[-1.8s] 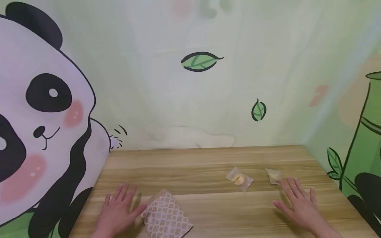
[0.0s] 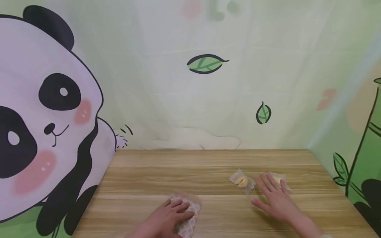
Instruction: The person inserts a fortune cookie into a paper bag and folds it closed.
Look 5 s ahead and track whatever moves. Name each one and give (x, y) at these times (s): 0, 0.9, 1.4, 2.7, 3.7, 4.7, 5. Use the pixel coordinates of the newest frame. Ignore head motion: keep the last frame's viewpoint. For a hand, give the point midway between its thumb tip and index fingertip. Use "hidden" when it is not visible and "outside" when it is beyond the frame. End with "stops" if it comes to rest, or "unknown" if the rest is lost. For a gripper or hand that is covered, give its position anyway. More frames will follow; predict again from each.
patterned paper bag: (183, 216) (181, 211) (186, 209) (190, 211) stops
left hand: (188, 218) (187, 202) (190, 207) (196, 205) (199, 204) stops
right hand: (246, 183) (240, 184) (234, 185) (209, 197) (207, 202) (237, 170) (238, 168)

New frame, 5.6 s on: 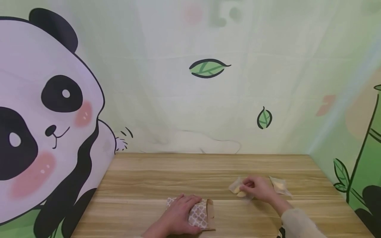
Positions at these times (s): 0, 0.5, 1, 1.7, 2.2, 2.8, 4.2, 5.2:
wrapped fortune cookie: (240, 189) (224, 197) (216, 203) (215, 205) (214, 208) (214, 209) hidden hidden
right hand: (235, 181) (221, 185) (216, 194) (214, 196) (212, 200) (212, 195) (268, 177) (269, 180)

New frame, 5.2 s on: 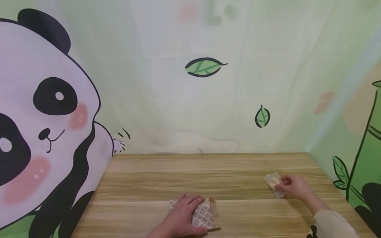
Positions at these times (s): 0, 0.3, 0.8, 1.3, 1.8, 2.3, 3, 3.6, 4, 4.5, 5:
wrapped fortune cookie: (276, 185) (261, 187) (228, 201) (218, 202) (217, 203) (215, 202) (215, 205) (215, 205) (214, 204) hidden hidden
right hand: (268, 179) (255, 181) (226, 194) (214, 195) (213, 194) (212, 195) (212, 196) (215, 195) (213, 194) (210, 196) (214, 195)

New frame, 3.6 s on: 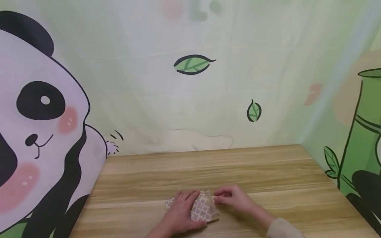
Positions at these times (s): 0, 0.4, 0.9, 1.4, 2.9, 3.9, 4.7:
patterned paper bag: (193, 208) (193, 207) (194, 208) (194, 208) (201, 205) (206, 205) (209, 206)
left hand: (200, 200) (201, 199) (201, 200) (200, 199) (194, 174) (197, 178) (195, 181)
right hand: (211, 191) (208, 191) (206, 193) (209, 191) (213, 186) (216, 183) (219, 183)

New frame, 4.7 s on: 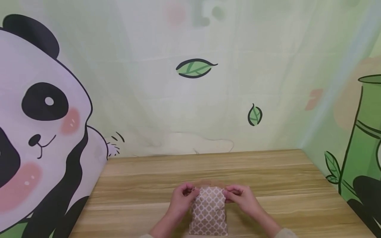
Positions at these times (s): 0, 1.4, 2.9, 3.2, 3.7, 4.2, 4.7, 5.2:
patterned paper bag: (209, 210) (213, 213) (213, 215) stops
right hand: (219, 186) (220, 187) (221, 188) (221, 188) (221, 189) (220, 189) (222, 184) (205, 184)

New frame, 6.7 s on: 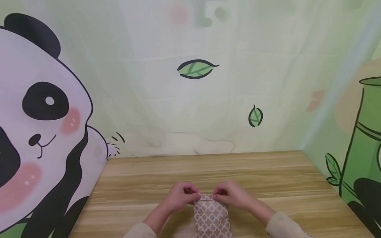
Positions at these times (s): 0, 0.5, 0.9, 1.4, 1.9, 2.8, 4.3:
left hand: (198, 189) (201, 191) (201, 191) (199, 192) (206, 192) (196, 194) (196, 191)
right hand: (209, 192) (211, 191) (215, 191) (218, 191) (216, 192) (220, 192) (217, 190)

